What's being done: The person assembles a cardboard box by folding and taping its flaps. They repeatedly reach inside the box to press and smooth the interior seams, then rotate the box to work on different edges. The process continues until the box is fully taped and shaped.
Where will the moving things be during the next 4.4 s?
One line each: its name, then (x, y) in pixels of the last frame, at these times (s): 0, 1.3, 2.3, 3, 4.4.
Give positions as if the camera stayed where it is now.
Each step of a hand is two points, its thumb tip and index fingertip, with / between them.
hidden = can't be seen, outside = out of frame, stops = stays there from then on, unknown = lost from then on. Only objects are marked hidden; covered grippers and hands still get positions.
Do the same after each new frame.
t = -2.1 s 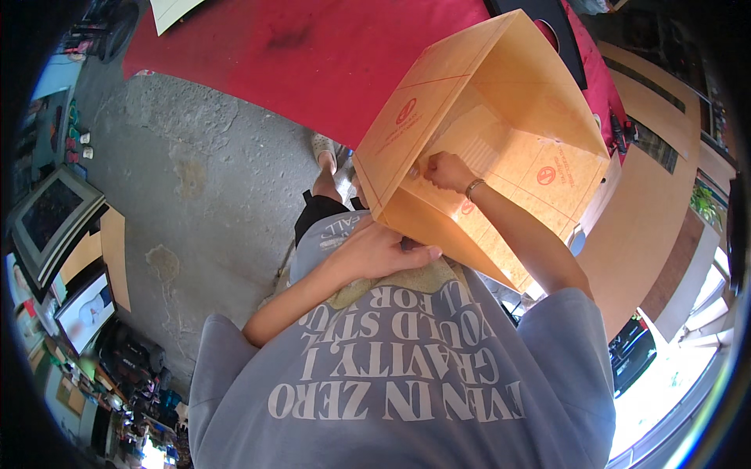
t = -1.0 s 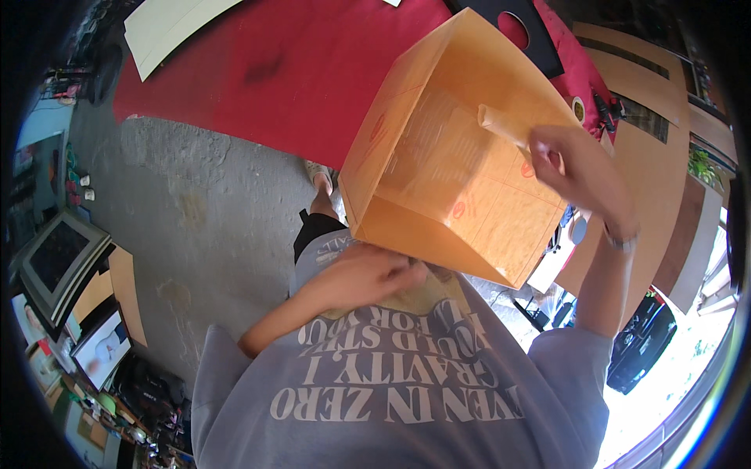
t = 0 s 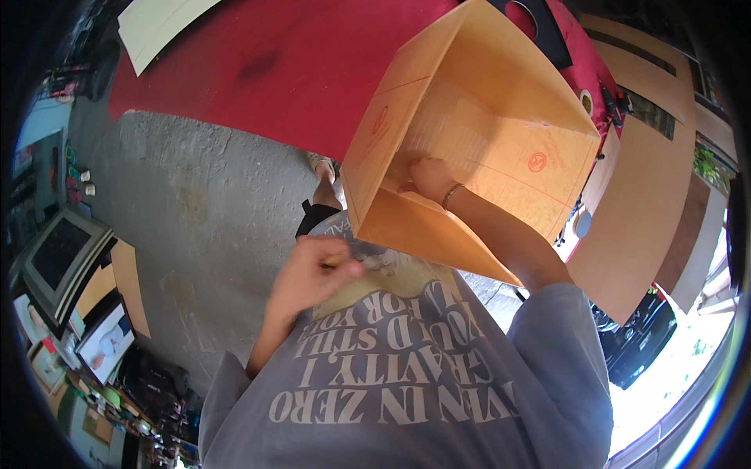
open orange-brown box: (469, 147) (464, 143) (463, 145) (494, 123) (465, 143)
crumpled wad of brown backing paper: (333, 263) (374, 248) (377, 246) (400, 273) (334, 234)
left hand: (362, 265)/(332, 271) (407, 256)/(401, 229) (408, 253)/(404, 229) (450, 315)/(429, 241) (382, 249)/(338, 234)
right hand: (402, 193)/(418, 179) (417, 185)/(417, 183) (479, 149)/(484, 142) (446, 251)/(450, 248) (420, 177)/(430, 164)

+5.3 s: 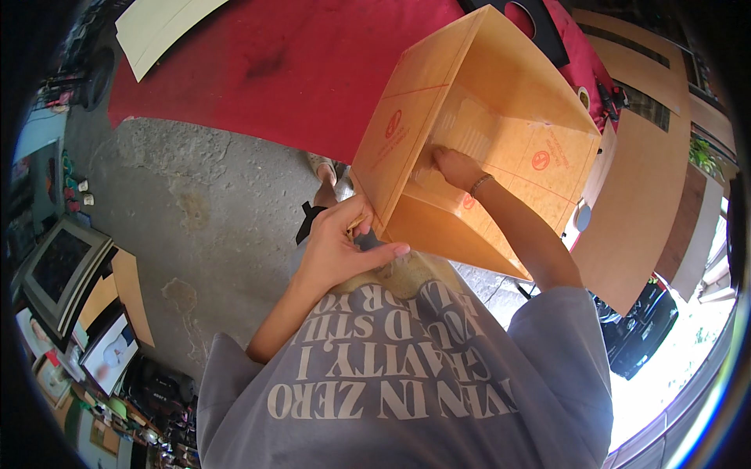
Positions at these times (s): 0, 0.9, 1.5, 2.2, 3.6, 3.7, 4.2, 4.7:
crumpled wad of brown backing paper: (351, 232) (352, 231) (354, 228) (356, 223) (356, 223) (356, 223) (315, 230) (328, 178)
strip of brown backing paper: hidden hidden hidden (435, 151) (525, 93) (527, 96) (520, 153) hidden
left hand: (397, 250)/(359, 234) (397, 250)/(359, 232) (400, 251)/(360, 232) (403, 249)/(357, 231) (402, 244)/(357, 232) (403, 245)/(357, 232) (385, 249)/(345, 213) (379, 147)/(376, 154)
right hand: (435, 171)/(436, 159) (437, 165)/(439, 162) (435, 171)/(436, 167) (447, 164)/(444, 157) (510, 119)/(516, 114) (513, 119)/(518, 115) (543, 164)/(547, 159) (517, 138)/(515, 131)

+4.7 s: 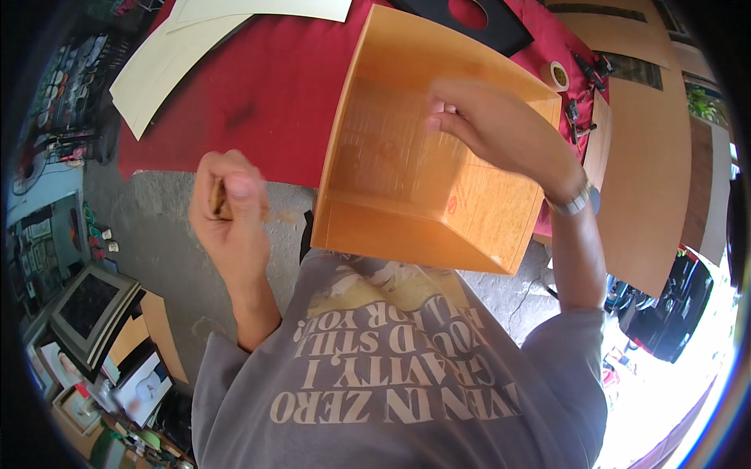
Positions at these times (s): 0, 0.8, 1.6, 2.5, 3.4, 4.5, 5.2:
crumpled wad of brown backing paper: (219, 197) (318, 165) (317, 164) (320, 163) (318, 175) (319, 174) (313, 176)
left hand: (247, 167)/(263, 172) (361, 189)/(315, 173) (358, 193)/(312, 172) (359, 191)/(315, 172) (356, 180)/(321, 181) (355, 179)/(322, 180) (350, 179)/(320, 178)
right hand: (440, 124)/(439, 118) (429, 164)/(429, 142) (431, 150)/(423, 140) (438, 148)/(437, 142) (458, 124)/(464, 120) (458, 144)/(462, 147) (445, 124)/(446, 120)

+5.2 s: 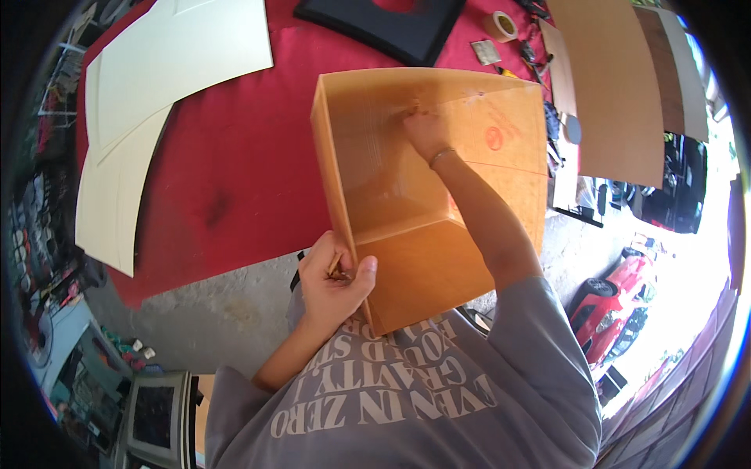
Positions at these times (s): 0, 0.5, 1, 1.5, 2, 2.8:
crumpled wad of brown backing paper: (337, 270) (339, 270) (339, 264) (344, 263) (341, 263) (302, 280)
left hand: (372, 257)/(344, 268) (372, 257)/(345, 269) (375, 256)/(346, 268) (376, 252)/(350, 267) (378, 256)/(348, 267) (378, 289)/(329, 252)
right hand: (414, 122)/(413, 117) (417, 120)/(419, 120) (421, 120)/(424, 122) (425, 124)/(424, 128) (418, 134)/(423, 135) (431, 143)/(425, 125)

